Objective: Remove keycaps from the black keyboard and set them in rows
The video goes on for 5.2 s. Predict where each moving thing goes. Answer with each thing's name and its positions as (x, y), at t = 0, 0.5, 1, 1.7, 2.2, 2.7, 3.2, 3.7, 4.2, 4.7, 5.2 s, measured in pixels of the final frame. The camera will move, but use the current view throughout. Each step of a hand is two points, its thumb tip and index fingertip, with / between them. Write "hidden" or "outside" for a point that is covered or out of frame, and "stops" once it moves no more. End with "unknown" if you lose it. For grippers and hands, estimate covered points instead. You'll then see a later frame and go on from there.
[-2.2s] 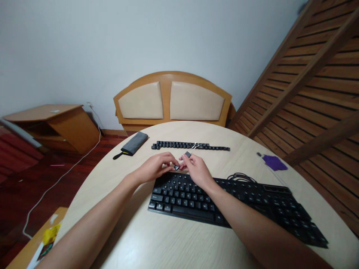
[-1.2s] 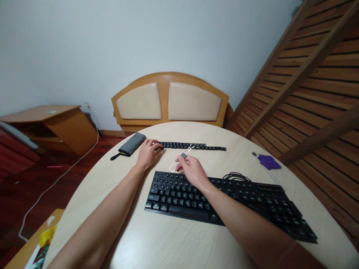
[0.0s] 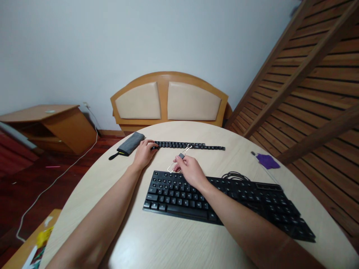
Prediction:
wire keycap puller: (181, 156) (180, 157) (177, 159) (177, 171) (173, 179) (176, 173) (179, 169) (181, 165) stops
black keycap: hidden hidden hidden hidden hidden hidden (170, 183) (171, 180) (172, 180) (172, 182) (163, 149)
left hand: (157, 149)/(158, 147) (167, 157)/(168, 154) (164, 176)/(168, 172) (163, 176)/(169, 175) (164, 176)/(169, 176) (167, 181)/(169, 182) (171, 188)/(173, 183) (171, 184)/(173, 181) (171, 185)/(173, 181) (171, 187)/(175, 184) (162, 152)/(163, 148)
right hand: (176, 156)/(173, 162) (174, 157)/(171, 163) (172, 160)/(171, 168) (171, 174)/(170, 178) (168, 184)/(168, 185) (171, 176)/(175, 184) (173, 171)/(174, 179) (174, 168)/(177, 176) stops

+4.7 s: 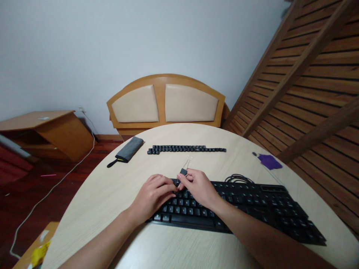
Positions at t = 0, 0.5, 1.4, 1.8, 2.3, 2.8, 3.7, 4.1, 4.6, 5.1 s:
wire keycap puller: (183, 172) (183, 172) (182, 173) (182, 173) (182, 174) (183, 173) (185, 173) (183, 175) (180, 182) (180, 181)
black keycap: (174, 191) (163, 155) stops
left hand: (174, 194)/(178, 192) (163, 157)/(163, 154) (161, 154)/(162, 151) (160, 155)/(161, 152) (160, 155)/(161, 152) (166, 155)/(166, 152) (171, 220)/(176, 188) (169, 212)/(176, 186) stops
right hand: (176, 175)/(179, 184) (177, 174)/(178, 183) (176, 176)/(178, 184) (176, 176)/(178, 184) (176, 176)/(177, 185) (178, 176)/(177, 181) (179, 174)/(178, 178) (178, 179)/(178, 183) (177, 184)/(177, 191) (178, 186)/(183, 190)

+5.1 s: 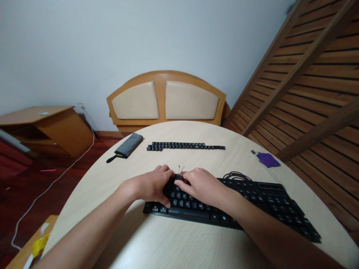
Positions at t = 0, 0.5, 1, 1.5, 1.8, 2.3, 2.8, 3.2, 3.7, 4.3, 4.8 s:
wire keycap puller: (179, 177) (185, 170) (192, 162) (194, 158) (193, 158) (194, 158) (192, 159) (192, 159) (192, 159) (192, 159) (190, 164)
black keycap: hidden (178, 185) (181, 175) (182, 171) (183, 170) (183, 166) (163, 149) stops
left hand: (168, 206)/(175, 182) (168, 206)/(175, 181) (180, 177)/(178, 175) (180, 172)/(180, 170) (181, 173)/(183, 172) (182, 167)/(183, 166) (165, 150)/(165, 147) (164, 151)/(165, 149) (164, 151)/(165, 149) (163, 151)/(164, 148) (173, 162)/(172, 162)
right hand: (176, 182)/(181, 185) (179, 174)/(179, 181) (185, 164)/(182, 167) (187, 159)/(183, 163) (187, 159)/(183, 163) (187, 158)/(185, 165) (185, 159)/(184, 166) (185, 159)/(184, 166) (185, 160)/(184, 167) (185, 159)/(184, 167) (184, 166)/(182, 172)

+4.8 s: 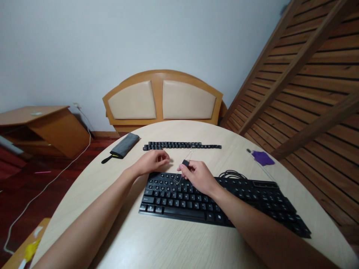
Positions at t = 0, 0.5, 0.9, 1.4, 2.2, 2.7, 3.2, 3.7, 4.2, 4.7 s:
wire keycap puller: (186, 163) (183, 163) (180, 168) (181, 172) (180, 173) (178, 179) (179, 174) (179, 175) (179, 175) (180, 173)
left hand: (169, 161)/(169, 162) (169, 182)/(172, 174) (166, 179)/(169, 173) (166, 180)/(169, 173) (165, 180)/(168, 173) (165, 180)/(168, 173) (167, 180)/(168, 173) (166, 179)/(169, 172) (171, 187)/(173, 177) (172, 190)/(175, 184)
right hand: (180, 166)/(178, 172) (178, 167)/(178, 176) (176, 173)/(176, 176) (176, 176)/(175, 178) (175, 177)/(176, 180) (174, 182)/(173, 184) (174, 178)/(183, 187) (175, 179)/(177, 184) (175, 180)/(185, 188) (176, 177)/(179, 185)

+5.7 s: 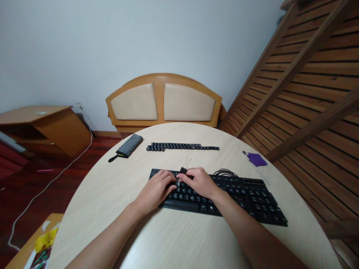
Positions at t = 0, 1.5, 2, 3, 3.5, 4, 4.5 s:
wire keycap puller: (183, 170) (185, 170) (187, 169) stops
black keycap: (178, 184) (180, 185) (180, 184) (181, 181) (168, 153) (168, 150) (166, 150)
left hand: (176, 186)/(177, 185) (177, 189)/(180, 186) (176, 186)/(180, 183) (177, 185)/(181, 182) (167, 155)/(169, 153) (167, 152)/(168, 151) (166, 151)/(167, 149)
right hand: (179, 175)/(180, 183) (178, 173)/(181, 178) (179, 172)/(182, 176) (182, 169)/(185, 175) (182, 171)/(184, 177) stops

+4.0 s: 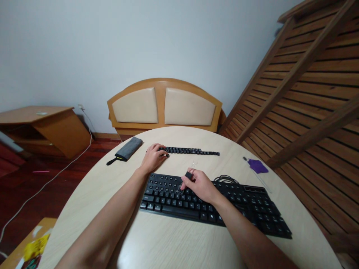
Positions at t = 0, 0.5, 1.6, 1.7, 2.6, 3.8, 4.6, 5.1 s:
left hand: (166, 156)/(168, 155) (165, 155)/(167, 153) (167, 155)/(169, 153) (170, 159)/(172, 158) (175, 183)/(178, 183) (176, 184)/(178, 186) (181, 191)/(182, 188) (180, 190)/(182, 184)

